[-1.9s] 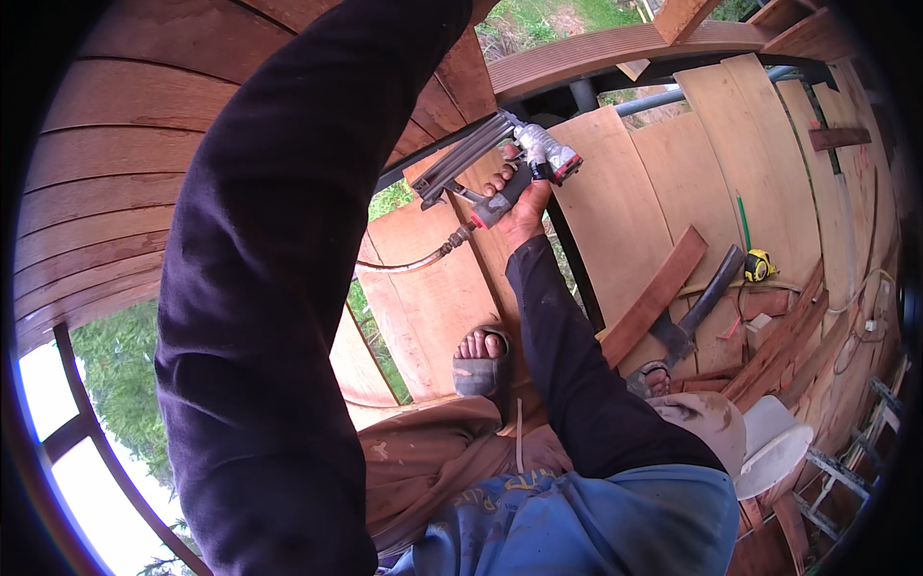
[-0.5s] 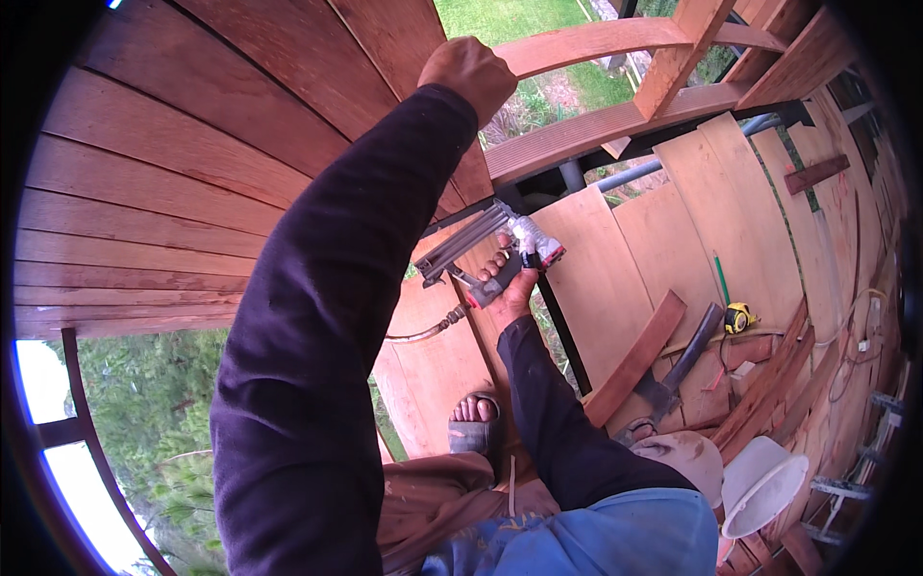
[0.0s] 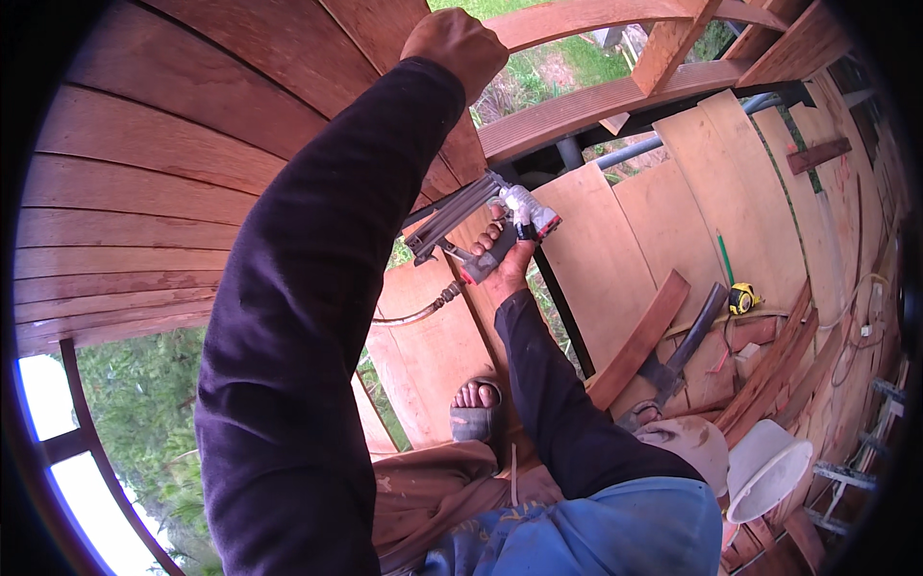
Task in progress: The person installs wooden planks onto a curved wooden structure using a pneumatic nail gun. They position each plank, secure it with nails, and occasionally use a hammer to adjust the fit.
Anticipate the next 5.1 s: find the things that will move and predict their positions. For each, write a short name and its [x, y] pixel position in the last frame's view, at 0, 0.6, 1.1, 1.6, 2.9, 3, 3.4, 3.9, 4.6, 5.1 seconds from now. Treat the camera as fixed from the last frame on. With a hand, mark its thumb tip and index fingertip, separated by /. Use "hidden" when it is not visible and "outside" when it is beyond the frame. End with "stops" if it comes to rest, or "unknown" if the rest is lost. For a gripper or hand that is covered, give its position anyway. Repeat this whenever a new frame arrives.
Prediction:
pneumatic nail gun: [492, 222] [490, 224] [477, 230] [478, 228] [474, 170] [482, 175] [483, 182] [474, 178] [464, 174] [490, 218]
air hose: [395, 321] [379, 327] [373, 332] [373, 332] [361, 313] [361, 305] [379, 305] [391, 296] [386, 286] [378, 326]
left hand: [460, 61]/[465, 64] [459, 66]/[456, 67] [459, 64]/[457, 62] [457, 66]/[456, 64] [400, 163]/[405, 144] [472, 86]/[477, 68] [505, 22]/outside [514, 32]/[451, 27] [523, 32]/[457, 26] [412, 39]/[414, 20]
right hand: [528, 214]/[497, 212] [516, 215]/[491, 222] [506, 221]/[481, 218] [500, 214]/[481, 225] [474, 173]/[460, 161] [472, 174]/[466, 161] [469, 174]/[460, 163] [451, 181]/[448, 167] [437, 186]/[446, 163] [484, 212]/[476, 210]

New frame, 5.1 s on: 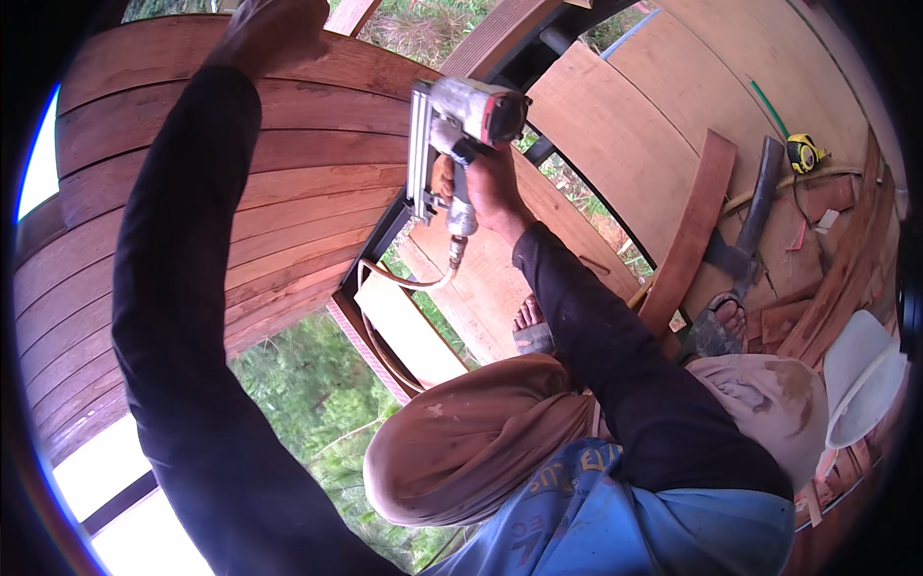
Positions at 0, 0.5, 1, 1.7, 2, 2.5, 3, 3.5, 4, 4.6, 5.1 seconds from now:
pneumatic nail gun: [454, 137] [573, 179] [575, 177] [210, 132] [141, 185] [354, 159] [341, 251] outside hidden hidden [96, 74]
air hose: [382, 272] [416, 283] [440, 280] [272, 426] [248, 339] [308, 304] [331, 337] [296, 286] [200, 259] [248, 274] [267, 244]
left hand: [310, 33]/[302, 19] [340, 38]/[340, 35] [354, 35]/[354, 46] unknown
right hand: [441, 134]/[442, 136] [577, 169]/[557, 164] [591, 161]/[580, 170] [365, 119]/[357, 89] [208, 112]/[205, 123] [453, 101]/[400, 84] [426, 190]/[403, 181] unknown

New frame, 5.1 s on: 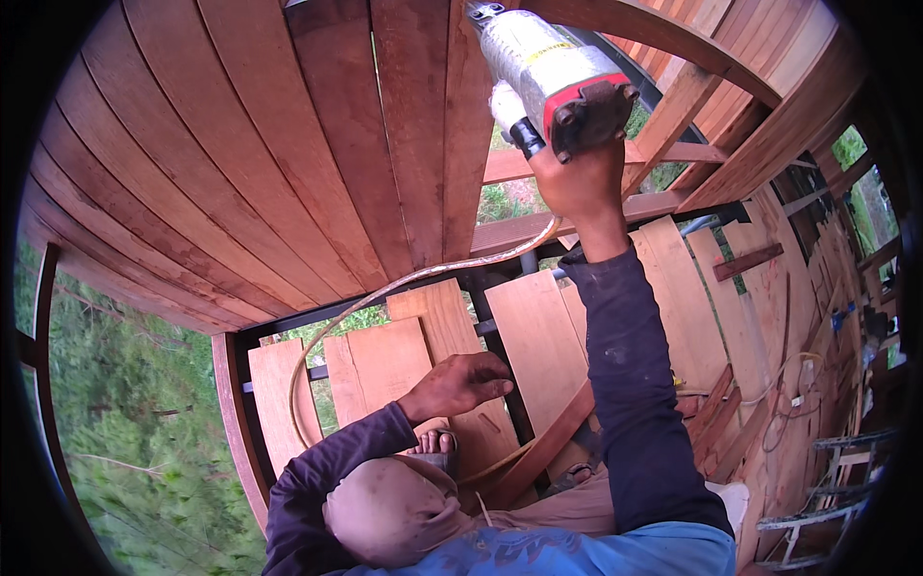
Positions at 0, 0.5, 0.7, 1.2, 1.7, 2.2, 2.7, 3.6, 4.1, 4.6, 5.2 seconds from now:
pneumatic nail gun: [544, 84] [632, 242] [618, 307] [603, 337] [606, 324] stops
air hose: [404, 279] [500, 321] [533, 327] [584, 341] [672, 394] stops
reddish wooden plank: [712, 403] [712, 403] [712, 403] [712, 403] [712, 403] [712, 403] [703, 440] [732, 378] [768, 319] [734, 340] [811, 308]
left hand: [509, 387]/[506, 377] [505, 375]/[495, 366] [513, 386]/[499, 372] [544, 387]/[543, 367] [544, 449]/[546, 431] [550, 437]/[552, 418] [552, 447]/[556, 430] [678, 396]/[706, 367] [740, 312]/[733, 292] [606, 367]/[621, 347] [771, 303]/[769, 273]
right hand: [526, 133]/[523, 114] [626, 230]/[615, 231] [626, 295]/[613, 293] [604, 328]/[596, 327] [585, 346]/[579, 352] [705, 372]/[702, 375] [682, 413]/[701, 418] [698, 329]/[685, 329] [695, 315]/[678, 311] [703, 313]/[697, 306] [678, 317]/[709, 301]

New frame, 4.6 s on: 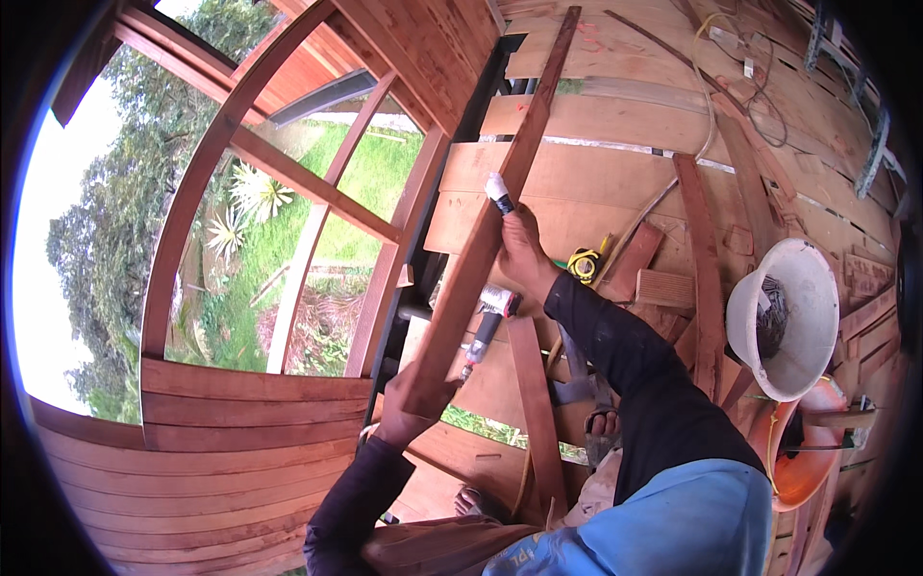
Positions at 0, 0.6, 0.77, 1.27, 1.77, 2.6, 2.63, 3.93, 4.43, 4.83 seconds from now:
reddish wooden plank: [490, 223] [299, 194] [298, 215] [278, 229] [268, 228] [226, 339] [226, 335] [225, 351] stops
left hand: [444, 381]/[437, 354] [382, 209]/[372, 174] [379, 229]/[370, 198] [334, 239]/[336, 218] [238, 219]/[233, 203] [207, 339]/[205, 329] [207, 341]/[205, 332] [246, 360]/[234, 325] [244, 368]/[232, 327] [242, 367]/[231, 329]
right hand: [499, 205]/[498, 200] [427, 288]/[446, 224] [421, 301]/[436, 231] [417, 308]/[409, 252] [430, 271]/[425, 236] [293, 352]/[273, 340] [290, 356]/[273, 343] [280, 340]/[278, 344] stops

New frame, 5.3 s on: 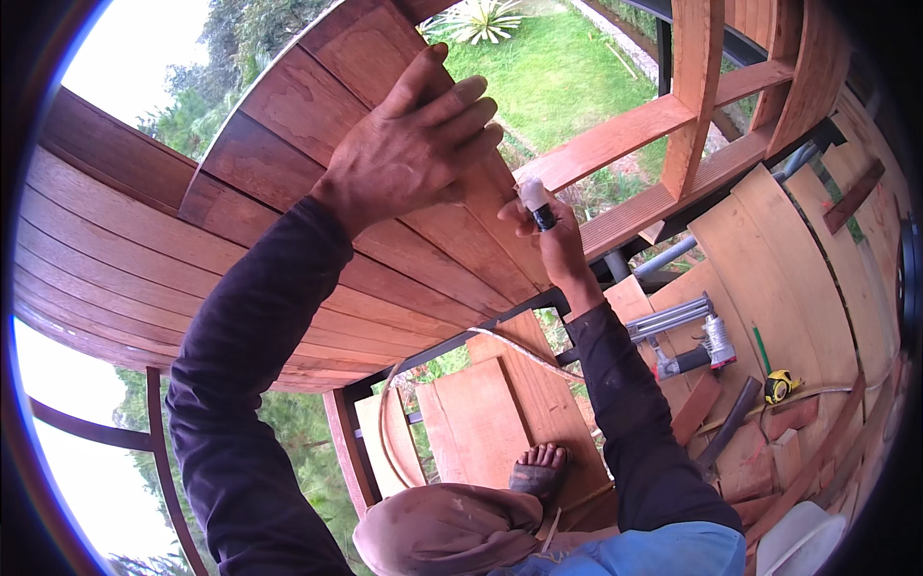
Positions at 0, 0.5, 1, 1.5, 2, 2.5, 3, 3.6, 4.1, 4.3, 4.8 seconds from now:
reddish wooden plank: [461, 161] [500, 202] [496, 207] [468, 165] [470, 159] [468, 160] [480, 178] [505, 192] [492, 184] stops
left hand: [459, 185]/[495, 128] [461, 194]/[495, 132] [453, 193]/[490, 129] [455, 190]/[494, 126] [455, 187]/[495, 126] [455, 182]/[489, 123] [473, 118]/[485, 108] [464, 121]/[488, 65] [482, 115]/[452, 81] [487, 122]/[457, 85] [487, 127]/[461, 93]
right hand: [533, 187]/[510, 199] [539, 174]/[510, 196] [537, 181]/[508, 194] [539, 179]/[518, 206] [538, 182]/[522, 206] [537, 183]/[525, 208] [558, 199]/[523, 215] [572, 211]/[548, 234] [558, 192]/[526, 220] [557, 195]/[528, 220] [545, 220]/[530, 213]

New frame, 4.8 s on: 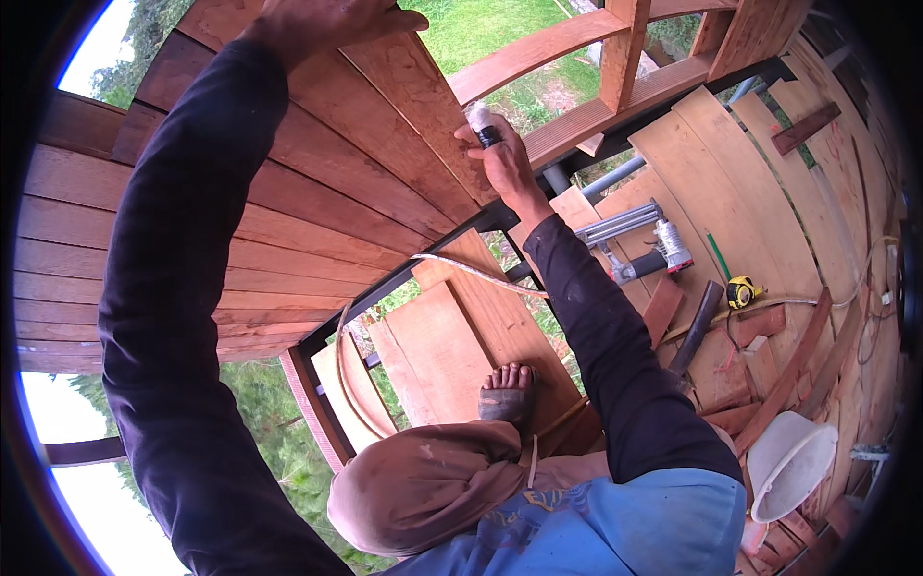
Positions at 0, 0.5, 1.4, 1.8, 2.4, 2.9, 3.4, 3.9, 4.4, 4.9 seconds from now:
reddish wooden plank: [420, 92] [411, 88] [411, 80] [411, 80] [416, 89] [404, 79] [408, 81] [411, 84] [430, 86] [414, 60]
left hand: [416, 23]/outside [415, 27]/[393, 3] [431, 28]/[402, 7] [430, 31]/[403, 7] [425, 35]/[396, 5] [423, 33]/[397, 7] [426, 34]/[400, 7] [416, 36]/[401, 8] [402, 39]/[404, 25] [380, 51]/[401, 11]
right hand: [481, 126]/[465, 122] [487, 134]/[465, 137] [495, 124]/[472, 140] [495, 123]/[474, 138] [493, 127]/[473, 140] [493, 123]/[471, 140] [494, 123]/[475, 141] [496, 123]/[475, 140] [514, 131]/[486, 159] [490, 113]/[464, 136]

